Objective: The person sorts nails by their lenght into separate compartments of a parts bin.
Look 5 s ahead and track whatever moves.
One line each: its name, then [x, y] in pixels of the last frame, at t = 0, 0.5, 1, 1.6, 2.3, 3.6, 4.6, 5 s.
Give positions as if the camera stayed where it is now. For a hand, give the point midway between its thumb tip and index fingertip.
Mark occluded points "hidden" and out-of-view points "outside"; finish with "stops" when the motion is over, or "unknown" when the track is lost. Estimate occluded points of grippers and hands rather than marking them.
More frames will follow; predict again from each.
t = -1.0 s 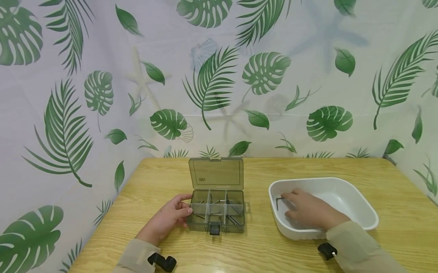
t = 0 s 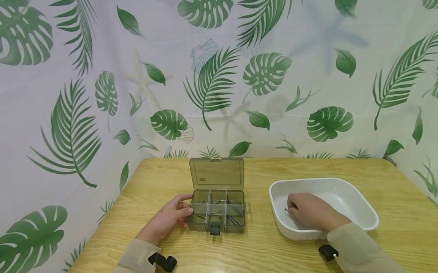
dark L-shaped nail: [287, 210] [273, 201] [244, 203] hidden hidden hidden hidden hidden
short straight nail: [284, 218] [284, 218] [284, 218] [284, 218] [284, 218] [284, 218] [283, 210] [273, 197]
right hand: [289, 205] [277, 196] [252, 197] [220, 201] [215, 199] [283, 202] [288, 204] [279, 193]

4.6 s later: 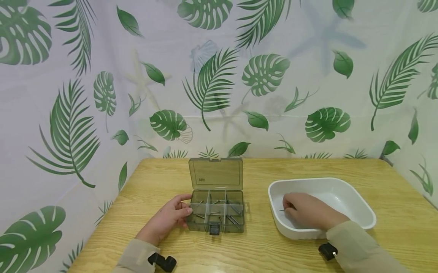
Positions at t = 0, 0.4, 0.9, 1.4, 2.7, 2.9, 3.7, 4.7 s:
short straight nail: [283, 210] [273, 198] [246, 194] hidden hidden hidden hidden hidden
translucent gray parts bin with hinged lid: [216, 198] [216, 198] [216, 198] [216, 198] [216, 198] [216, 198] [216, 208] [216, 210]
left hand: [202, 196] [201, 196] [202, 196] [202, 196] [195, 169] [197, 162] [206, 183] [221, 209]
right hand: [287, 204] [278, 193] [254, 191] [228, 198] [245, 173] [248, 164] [237, 188] [226, 209]

